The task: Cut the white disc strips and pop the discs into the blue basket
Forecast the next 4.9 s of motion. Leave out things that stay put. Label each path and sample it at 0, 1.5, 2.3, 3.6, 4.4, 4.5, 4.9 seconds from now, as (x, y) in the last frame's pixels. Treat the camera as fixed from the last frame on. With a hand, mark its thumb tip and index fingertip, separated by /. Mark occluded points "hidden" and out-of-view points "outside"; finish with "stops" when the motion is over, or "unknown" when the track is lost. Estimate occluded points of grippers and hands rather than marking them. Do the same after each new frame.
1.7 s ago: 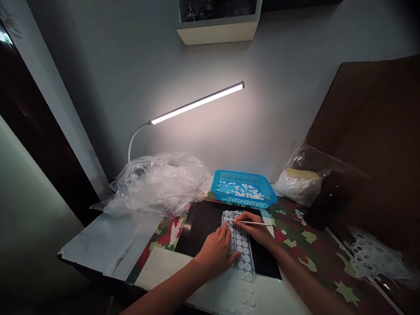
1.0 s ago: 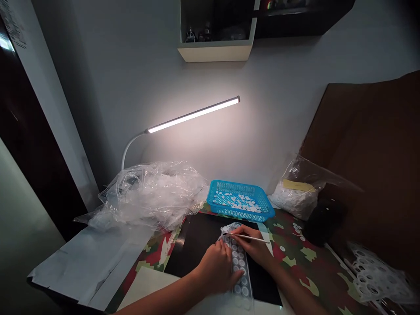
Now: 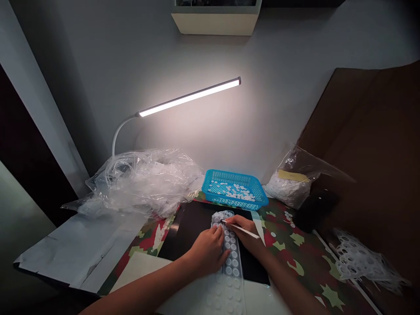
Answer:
translucent white disc strip sheet: (230, 262) (228, 265) (228, 267) (228, 269) stops
thin metal craft knife: (241, 229) (254, 234) (262, 237) (260, 235) (255, 242) (251, 243) (260, 240)
left hand: (230, 251)/(226, 236) (234, 259)/(236, 236) (234, 260)/(237, 235) (234, 260)/(235, 239) (234, 260)/(234, 243) stops
right hand: (229, 223)/(227, 227) (237, 229)/(236, 231) (245, 230)/(244, 231) (242, 230)/(242, 231) (238, 235)/(235, 238) (238, 233)/(232, 236) (242, 234)/(241, 235)

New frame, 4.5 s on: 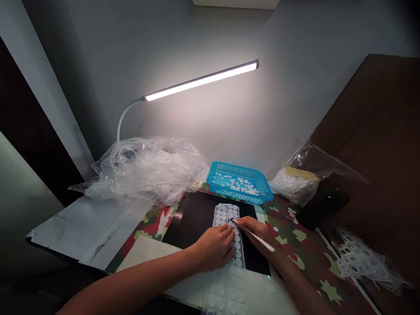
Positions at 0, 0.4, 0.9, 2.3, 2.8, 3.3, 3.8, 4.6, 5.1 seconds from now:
thin metal craft knife: (254, 235) (264, 233) (265, 238) (249, 235) (244, 233) (243, 236) (243, 234) (238, 230) (247, 233)
left hand: (236, 250)/(236, 234) (235, 251)/(236, 235) (236, 251)/(239, 233) (235, 249)/(232, 240) (235, 250)/(232, 240) (235, 250)/(230, 245) (235, 250)/(231, 244) (235, 250)/(233, 237) (230, 249)/(228, 238)
right hand: (241, 225)/(235, 227) (246, 226)/(244, 227) (247, 230)/(244, 231) (234, 228)/(232, 230) (233, 224)/(226, 222) (229, 228)/(226, 230) (227, 227)/(224, 227) (228, 221)/(222, 221) (229, 230)/(229, 231)

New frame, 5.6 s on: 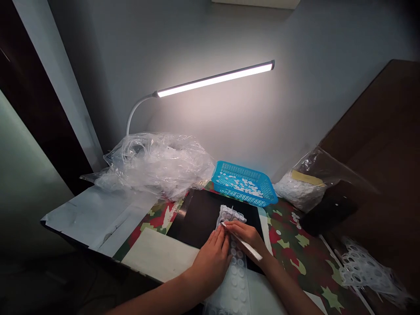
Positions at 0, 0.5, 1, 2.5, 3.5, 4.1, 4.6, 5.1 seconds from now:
translucent white disc strip sheet: (234, 259) (234, 257) (233, 258) (234, 260) (235, 264) (234, 267) stops
thin metal craft knife: (253, 234) (256, 234) (255, 239) (262, 246) (279, 256) (273, 253) (269, 255) (267, 255)
left hand: (233, 254)/(230, 236) (241, 264)/(232, 234) (240, 263)/(233, 234) (240, 265)/(240, 241) (240, 264)/(240, 241) (251, 256)/(240, 235) stops

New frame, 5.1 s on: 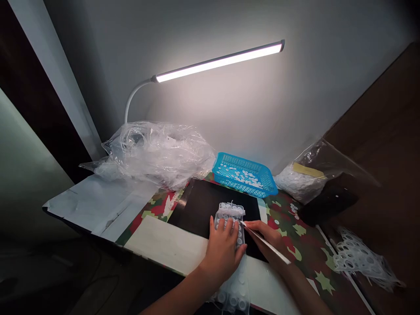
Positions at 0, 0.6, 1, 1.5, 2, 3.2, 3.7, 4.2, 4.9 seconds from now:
thin metal craft knife: (265, 242) (261, 251) (259, 236) (276, 249) (270, 253) (261, 240) (265, 245) (261, 250) (257, 243)
left hand: (248, 243)/(239, 223) (248, 244)/(240, 223) (247, 243)/(239, 223) (246, 247)/(239, 228) (246, 248)/(240, 229) (245, 249)/(241, 229) (245, 249)/(240, 230) (244, 249)/(239, 232) (243, 253)/(239, 230)
right hand: (251, 231)/(245, 229) (251, 235)/(241, 232) (250, 222)/(241, 219) (256, 235)/(252, 234) (252, 240)/(247, 239) (251, 228)/(244, 226) (248, 236)/(243, 234) (247, 238)/(239, 234) (246, 231)/(237, 229)

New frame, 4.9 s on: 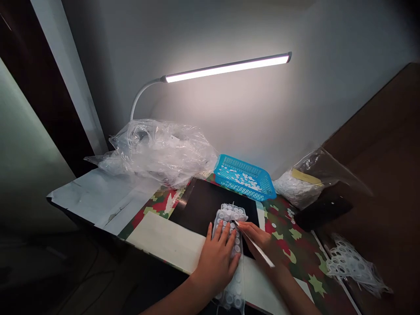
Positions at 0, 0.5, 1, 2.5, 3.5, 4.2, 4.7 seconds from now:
thin metal craft knife: (255, 244) (257, 239) (248, 242) (242, 230) (248, 242) (257, 244) (256, 246)
left hand: (241, 253)/(238, 230) (239, 253)/(232, 230) (238, 252)/(232, 230) (239, 252)/(233, 230) (232, 254)/(231, 235) stops
right hand: (245, 231)/(236, 229) (240, 230)/(235, 231) (239, 233)/(229, 229) (234, 221)/(226, 218) (233, 234)/(226, 232) (239, 234)/(235, 234) (239, 237)/(234, 236)

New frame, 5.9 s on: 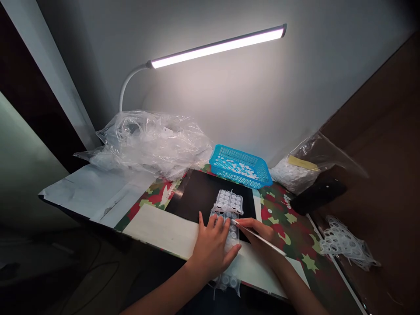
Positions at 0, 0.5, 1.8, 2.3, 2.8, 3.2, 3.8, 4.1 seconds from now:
thin metal craft knife: (259, 237) (250, 234) (258, 233) (271, 242) (270, 246) (258, 241) (268, 230) (262, 238)
left hand: (242, 246)/(233, 223) (240, 244)/(233, 222) (245, 246)/(237, 222) (243, 254)/(237, 228) (239, 251)/(237, 229) (239, 253)/(237, 231) (242, 248)/(235, 220) (242, 251)/(235, 223)
right hand: (242, 227)/(237, 225) (241, 224)/(232, 219) (247, 223)/(238, 219) (251, 233)/(248, 232) (251, 238)/(246, 236) (247, 229)/(238, 224) (249, 221)/(247, 220) (244, 228)/(239, 225)

